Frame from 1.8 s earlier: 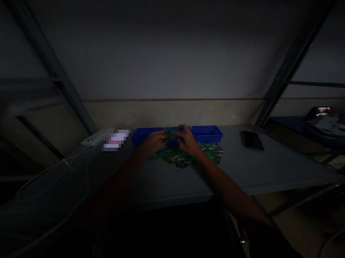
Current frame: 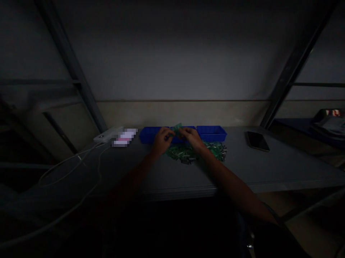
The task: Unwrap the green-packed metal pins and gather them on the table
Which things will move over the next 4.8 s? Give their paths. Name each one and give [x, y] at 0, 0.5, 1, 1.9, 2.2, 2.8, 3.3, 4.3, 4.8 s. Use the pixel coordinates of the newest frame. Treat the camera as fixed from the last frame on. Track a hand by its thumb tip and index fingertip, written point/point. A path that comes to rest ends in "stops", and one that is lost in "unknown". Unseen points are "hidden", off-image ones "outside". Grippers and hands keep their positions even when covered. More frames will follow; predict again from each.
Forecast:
green plastic pin packet: [177, 130] [196, 126] [197, 128] [181, 126] [173, 133] [176, 130] [174, 134] [160, 133] [161, 135]
left hand: [172, 137]/[175, 136] [170, 140]/[170, 132] [171, 140]/[172, 135] [172, 129]/[177, 135] [170, 128]/[170, 133] [173, 138]/[176, 135] [167, 127]/[173, 136] [163, 132]/[163, 131] [178, 152]/[177, 148]
right hand: [178, 128]/[179, 135] [200, 126]/[198, 125] [202, 127]/[200, 128] [187, 126]/[186, 126] [179, 136]/[174, 134] [179, 129]/[181, 137] [182, 135]/[178, 132] [177, 137]/[176, 134] [175, 141]/[174, 140]

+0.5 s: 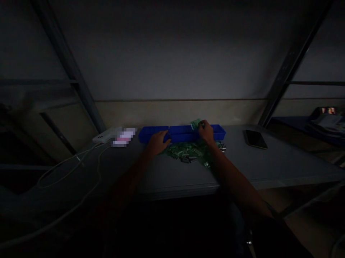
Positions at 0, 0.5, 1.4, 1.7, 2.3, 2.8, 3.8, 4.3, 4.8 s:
green plastic pin packet: [196, 125] [196, 127] [181, 125] [172, 133] [176, 129] [173, 134] [159, 133] [160, 134] hidden
green plastic pin packet: hidden hidden hidden hidden hidden hidden hidden [173, 147] [173, 139]
left hand: [170, 139]/[169, 131] [170, 140]/[171, 135] [172, 129]/[176, 134] [169, 128]/[170, 133] [172, 137]/[175, 134] [166, 126]/[172, 136] [163, 131]/[162, 131] [178, 152]/[177, 147] [172, 134]/[174, 135]
right hand: [199, 125]/[197, 125] [201, 126]/[199, 127] [187, 126]/[185, 125] [178, 135]/[173, 134] [179, 129]/[181, 137] [181, 134]/[178, 132] [177, 136]/[175, 133] [175, 140]/[173, 140] [174, 139]/[175, 138]

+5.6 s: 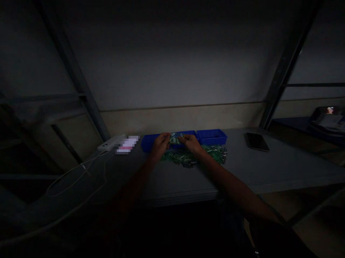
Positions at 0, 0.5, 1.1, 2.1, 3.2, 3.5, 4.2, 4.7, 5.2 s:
green plastic pin packet: [174, 138] [175, 137] [174, 141] [175, 141] [182, 136] [173, 140] [178, 136] [174, 143] [180, 142]
left hand: [171, 135]/[171, 136] [174, 137]/[172, 139] [173, 140]/[172, 141] [176, 142]/[173, 140] [173, 136]/[175, 143] [170, 134]/[173, 141] [174, 141]/[175, 140] [173, 139]/[172, 142] [176, 142]/[177, 141]
right hand: [177, 137]/[180, 142] [180, 138]/[179, 141] [176, 137]/[180, 145] [180, 141]/[179, 136] [187, 135]/[187, 134] [180, 142]/[178, 145] [178, 135]/[178, 140] [182, 144]/[174, 141] [184, 132]/[183, 136]

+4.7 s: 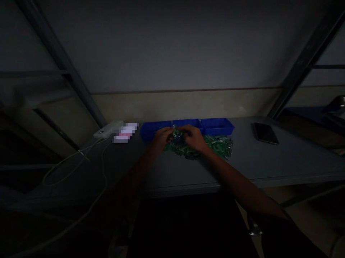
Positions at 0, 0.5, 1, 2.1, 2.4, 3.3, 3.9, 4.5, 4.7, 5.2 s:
green plastic pin packet: [176, 133] [183, 132] [181, 130] [180, 123] [175, 131] [182, 129] [176, 127] [181, 125] [178, 128] [158, 120]
left hand: [175, 128]/[174, 131] [179, 132]/[179, 132] [179, 133]/[180, 135] [178, 132]/[178, 130] [174, 125]/[174, 129] [181, 132]/[182, 132] [175, 127]/[173, 128] [178, 133]/[179, 132] [173, 124]/[176, 133] [157, 121]/[155, 125]
right hand: [185, 135]/[176, 131] [187, 121]/[186, 125] [184, 129]/[182, 128] [185, 124]/[182, 128] [184, 135]/[177, 133] [184, 124]/[183, 128] [181, 134]/[177, 132] [182, 126]/[182, 132] [182, 129]/[178, 130] [182, 130]/[180, 127]

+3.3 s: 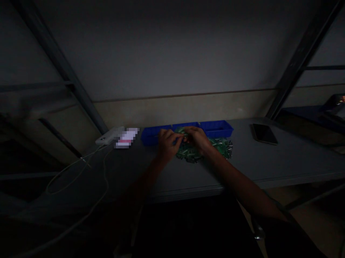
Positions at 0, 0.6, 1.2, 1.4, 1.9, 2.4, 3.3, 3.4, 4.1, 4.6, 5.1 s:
green plastic pin packet: [182, 133] [176, 131] [181, 129] [178, 132] [158, 125] [154, 123] [163, 134] [163, 134] hidden hidden hidden
green plastic pin packet: hidden hidden hidden hidden [163, 151] [163, 151] [166, 150] [166, 150] [171, 141] [175, 137] [176, 134]
left hand: [181, 136]/[182, 136] [175, 131]/[173, 132] [178, 136]/[179, 135] [173, 128]/[176, 137] [157, 126]/[156, 129] [156, 126]/[155, 129] [170, 158]/[170, 148] [170, 157]/[171, 148] [168, 131]/[170, 133] [169, 131]/[169, 133] [171, 133]/[170, 138]
right hand: [183, 128]/[183, 132] [181, 138]/[177, 136] [181, 130]/[182, 136] [182, 133]/[178, 134] [182, 134]/[179, 131] [182, 135]/[179, 134] [179, 138]/[177, 139] [179, 139]/[176, 140] [176, 137]/[181, 143] [179, 137]/[183, 140] [181, 135]/[185, 137]

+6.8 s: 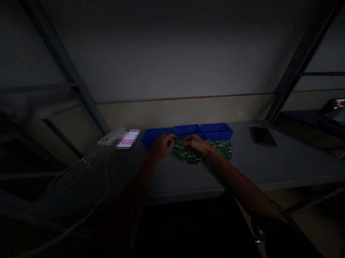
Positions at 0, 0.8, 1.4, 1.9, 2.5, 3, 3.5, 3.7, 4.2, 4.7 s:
green plastic pin packet: [177, 142] [178, 137] [171, 133] [175, 135] [176, 138] [173, 137] [184, 136] [177, 137] [166, 132] [165, 135]
left hand: [174, 142]/[177, 139] [175, 137]/[174, 136] [173, 135]/[170, 133] [173, 141]/[175, 139] [171, 131]/[173, 140] [170, 136]/[170, 134] [182, 142]/[181, 138] [173, 131]/[175, 140] [168, 131]/[169, 137] [176, 151]/[171, 150]
right hand: [178, 143]/[183, 146] [182, 140]/[182, 140] [182, 140]/[178, 135] [178, 134]/[179, 141] [186, 137]/[180, 137] [178, 143]/[175, 142] [181, 133]/[182, 141] [180, 139]/[177, 136] [182, 138]/[179, 132] [181, 142]/[179, 139]

